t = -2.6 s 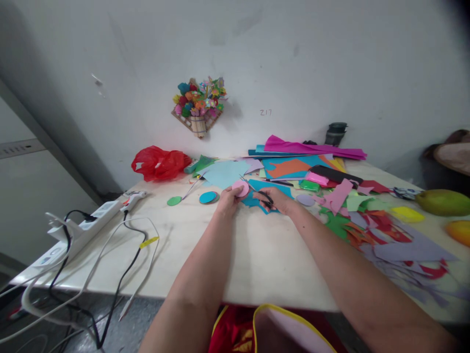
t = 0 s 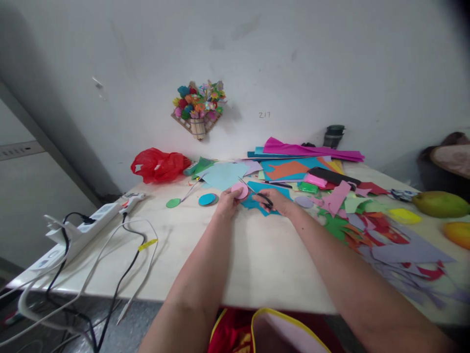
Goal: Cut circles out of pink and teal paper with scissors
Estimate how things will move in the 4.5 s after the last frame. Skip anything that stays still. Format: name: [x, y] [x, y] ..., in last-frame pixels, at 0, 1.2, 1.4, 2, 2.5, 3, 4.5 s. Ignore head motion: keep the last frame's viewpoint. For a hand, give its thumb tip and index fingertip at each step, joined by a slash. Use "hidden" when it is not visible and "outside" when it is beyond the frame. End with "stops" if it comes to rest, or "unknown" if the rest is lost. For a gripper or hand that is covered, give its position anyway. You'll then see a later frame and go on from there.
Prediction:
pink paper circle: [239, 191] [238, 191] [238, 190] [238, 187] [240, 188] [240, 188] [254, 192]
left hand: [243, 189]/[242, 187] [241, 188]/[241, 187] [241, 187]/[241, 186] [241, 185]/[241, 185] [243, 186]/[242, 184] [243, 186]/[242, 183] [259, 197]/[256, 190]

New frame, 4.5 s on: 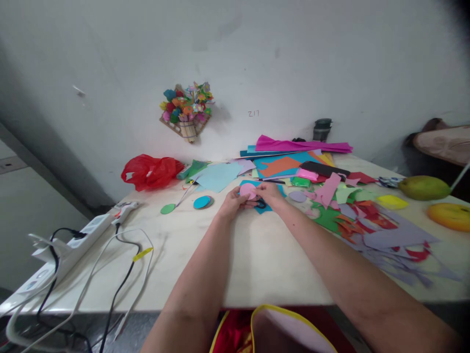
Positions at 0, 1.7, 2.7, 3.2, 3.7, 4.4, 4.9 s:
pink paper circle: [248, 191] [252, 182] [260, 183] [265, 184] [260, 187] [268, 179] [268, 176]
teal paper circle: hidden [244, 189] [201, 201] stops
teal paper sheet with scalloped edge: [258, 195] [258, 195] [258, 195] [258, 195] [257, 192] [281, 150] [237, 167]
left hand: [253, 196]/[250, 189] [250, 196]/[247, 195] [223, 192]/[222, 191] [243, 199]/[237, 198] [245, 193]/[241, 192] [232, 162]/[233, 166] [221, 178]/[221, 177]
right hand: [250, 190]/[255, 192] [260, 181]/[260, 190] [264, 181]/[263, 185] [270, 181]/[267, 184] [264, 184]/[263, 188] [275, 179]/[270, 181] [272, 176]/[276, 177]

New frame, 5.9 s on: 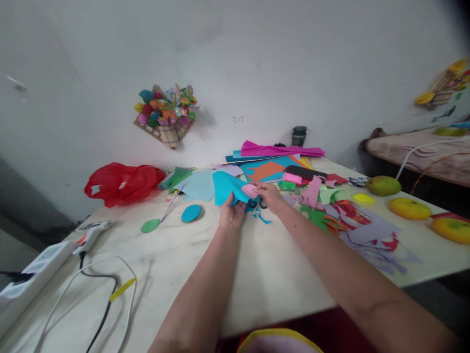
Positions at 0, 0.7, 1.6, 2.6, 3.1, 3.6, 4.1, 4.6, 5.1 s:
pink paper circle: [250, 190] [244, 198] [248, 199] [247, 200] [250, 196] stops
teal paper sheet with scalloped edge: [231, 187] [226, 193] [233, 194] [237, 195] [245, 186] [242, 187] [241, 189] [243, 187] [245, 183]
left hand: [231, 193]/[235, 188] [238, 197]/[236, 194] [240, 192]/[237, 190] [235, 191]/[235, 191] [241, 191]/[244, 193] [247, 196]/[242, 196] [249, 196]/[243, 197] [248, 195]/[242, 196] [248, 192]/[247, 191]

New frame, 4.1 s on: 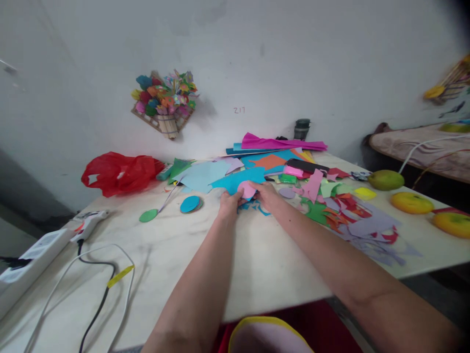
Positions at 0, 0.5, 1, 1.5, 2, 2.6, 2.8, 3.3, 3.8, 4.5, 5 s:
black-handled scissors: hidden hidden hidden hidden [252, 194] [256, 194] [256, 194] [258, 178] [267, 177] [259, 184] [260, 183]
pink paper circle: [247, 189] [246, 189] [247, 186] [244, 188] [232, 186] [230, 186] [229, 185] [228, 185] [228, 185] [223, 184] [216, 185]
teal paper sheet with scalloped edge: [240, 179] [242, 178] [244, 174] [240, 178] [226, 178] [224, 177] [223, 177] [222, 177] [221, 177] [215, 177] [207, 178]
orange paper scrap: [269, 162] [269, 162] [269, 162] [269, 162] [269, 162] [269, 162] [269, 162] [262, 165] [261, 160] [243, 169] [246, 172]
left hand: [248, 187]/[242, 188] [247, 186]/[242, 188] [247, 183]/[246, 182] [244, 183]/[240, 184] [230, 182]/[227, 185] stops
right hand: [246, 182]/[254, 187] [246, 181]/[257, 189] [248, 179]/[257, 187] [246, 179]/[254, 189] [254, 193]/[258, 190] [261, 194]/[260, 190] [261, 194]/[260, 192] [268, 181]/[263, 179] [261, 179]/[264, 177] [254, 187]/[255, 187] [260, 178]/[256, 188]

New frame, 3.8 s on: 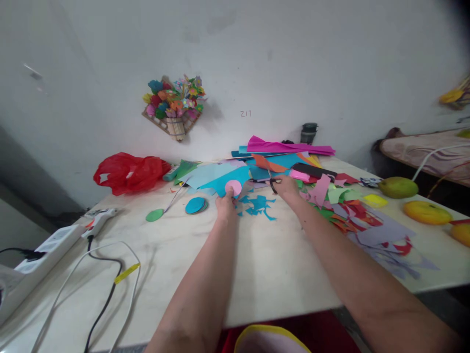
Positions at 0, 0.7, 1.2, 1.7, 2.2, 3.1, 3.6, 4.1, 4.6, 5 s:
black-handled scissors: [272, 180] [264, 187] [265, 186] [256, 196] [252, 196] [253, 195] [250, 196] stops
pink paper circle: [233, 187] [228, 186] [222, 187] [228, 186] stops
teal paper sheet with scalloped edge: [226, 179] [220, 179] [213, 180] [220, 179] stops
orange paper scrap: [267, 164] [250, 173] [254, 176] stops
left hand: [231, 186]/[228, 187] [226, 186]/[222, 188] [220, 187]/[219, 187] [225, 186]/[222, 188] [226, 185]/[225, 188] stops
right hand: [267, 182]/[269, 180] [259, 191]/[260, 190] [266, 181]/[262, 192] [252, 200]/[257, 205] [244, 198]/[250, 202] [245, 197]/[250, 201] [240, 196]/[247, 203] stops

